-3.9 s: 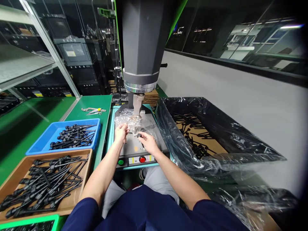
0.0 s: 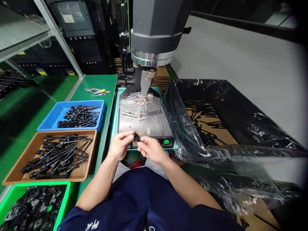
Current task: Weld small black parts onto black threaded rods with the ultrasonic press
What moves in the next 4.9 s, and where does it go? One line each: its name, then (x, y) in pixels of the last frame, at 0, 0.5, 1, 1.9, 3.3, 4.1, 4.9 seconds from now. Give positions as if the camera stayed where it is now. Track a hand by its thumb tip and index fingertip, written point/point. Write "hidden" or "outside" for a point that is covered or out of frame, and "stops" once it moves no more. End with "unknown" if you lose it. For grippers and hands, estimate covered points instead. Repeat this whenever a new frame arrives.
black threaded rod: (140, 143) (141, 142) (142, 142) (146, 122) (142, 109) stops
small black part: (136, 137) (139, 136) (141, 136) (146, 110) (144, 100) stops
left hand: (134, 136)/(132, 132) (138, 137)/(139, 133) (140, 139)/(140, 134) (136, 107)/(133, 107) (138, 104)/(134, 103) (137, 104)/(133, 102) (137, 107)/(134, 105)
right hand: (138, 143)/(139, 146) (141, 140)/(143, 147) (143, 140)/(143, 146) (144, 111)/(144, 107) (143, 99)/(144, 99) (142, 98)/(143, 97) (153, 118)/(152, 117)

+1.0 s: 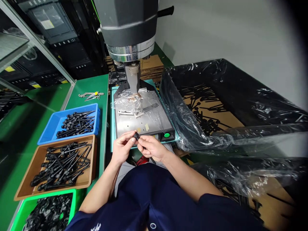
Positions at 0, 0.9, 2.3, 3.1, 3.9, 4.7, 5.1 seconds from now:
black threaded rod: (139, 141) (142, 119) (135, 107) stops
small black part: (136, 136) (139, 108) (136, 97) stops
left hand: (135, 139)/(135, 134) (128, 106)/(126, 106) (130, 103)/(126, 102) (129, 103)/(125, 102) (129, 106)/(127, 104) (122, 142)/(116, 138) (123, 144)/(118, 139)
right hand: (137, 140)/(139, 145) (138, 109)/(137, 105) (134, 96)/(136, 96) (133, 96)/(135, 95) (149, 114)/(147, 113) (168, 134)/(173, 126) (168, 135)/(173, 126)

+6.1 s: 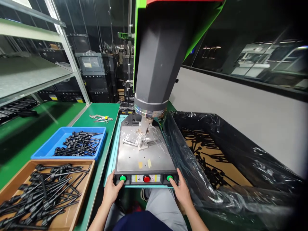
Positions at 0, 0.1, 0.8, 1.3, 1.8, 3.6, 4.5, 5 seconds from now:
clear plastic film: (139, 137) (139, 137) (137, 134) (137, 130) (139, 135) stops
black threaded rod: (141, 140) (141, 140) (141, 140) (143, 137) (144, 157) hidden hidden hidden
small black part: hidden hidden hidden (144, 128) (148, 146) hidden hidden hidden
black threaded rod: hidden hidden hidden hidden hidden hidden (182, 152) (135, 175)
left hand: (122, 178)/(115, 169) (121, 177)/(115, 169) (135, 133)/(135, 135) (135, 126)/(134, 126) (131, 137)/(130, 139) unknown
right hand: (171, 176)/(176, 167) (174, 175)/(177, 168) (146, 140)/(148, 133) (144, 129)/(142, 127) (148, 149)/(145, 145) unknown

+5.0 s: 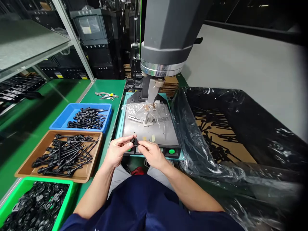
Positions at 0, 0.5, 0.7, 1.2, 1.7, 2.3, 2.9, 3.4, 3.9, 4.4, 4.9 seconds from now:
black threaded rod: (139, 146) (140, 145) (142, 142) (151, 132) (154, 120) (148, 114) stops
small black part: (135, 141) (137, 140) (139, 137) (150, 120) (153, 114) (151, 106) (150, 107) (150, 107) (150, 107) (150, 107) hidden
left hand: (132, 144)/(132, 136) (137, 145)/(137, 137) (141, 142)/(140, 132) (140, 108)/(140, 111) (147, 112)/(145, 114) (146, 109)/(143, 110) (146, 110)/(143, 112) (145, 112)/(143, 113) (128, 133)/(124, 129) (127, 146)/(122, 140) (127, 147)/(122, 141)
right hand: (139, 146)/(135, 146) (138, 145)/(140, 151) (140, 140)/(139, 142) (150, 120)/(150, 119) (152, 117)/(153, 112) (148, 108)/(151, 104) (148, 106)/(150, 104) (152, 120)/(151, 117) (171, 143)/(174, 139) (172, 151)/(179, 143) (172, 151)/(179, 143)

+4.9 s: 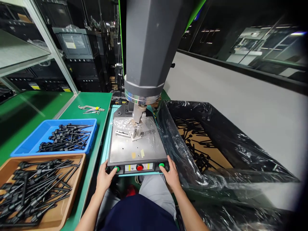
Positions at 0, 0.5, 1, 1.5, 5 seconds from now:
clear plastic film: (133, 126) (133, 126) (132, 125) (140, 127) (143, 127)
left hand: (115, 167)/(109, 160) (113, 155)/(109, 149) (128, 124)/(126, 126) (130, 124)/(126, 125) unknown
right hand: (162, 165)/(167, 155) (165, 161)/(167, 155) (138, 136)/(137, 132) (145, 132)/(144, 131) unknown

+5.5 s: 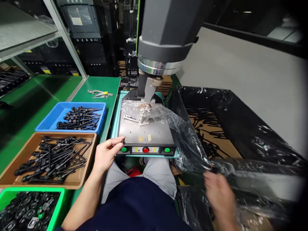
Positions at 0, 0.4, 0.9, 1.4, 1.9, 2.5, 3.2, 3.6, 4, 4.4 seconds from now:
clear plastic film: (152, 113) (152, 113) (152, 113) (152, 113) (152, 113) (152, 113) (147, 108) (148, 106) (148, 108) (149, 111)
black threaded rod: hidden (143, 152) (143, 150) (144, 152) (146, 152) (148, 132) (145, 116) stops
small black part: (123, 141) (140, 150) (142, 146) (144, 147) (145, 147) (148, 123) (149, 107) (148, 105) stops
left hand: (122, 144)/(122, 141) (138, 151)/(137, 148) (138, 148)/(138, 145) (139, 147)/(138, 145) (140, 151)/(142, 145) (134, 115)/(136, 118) (143, 108)/(140, 107) (143, 107)/(139, 106) (144, 111)/(140, 110) (141, 113)/(138, 112)

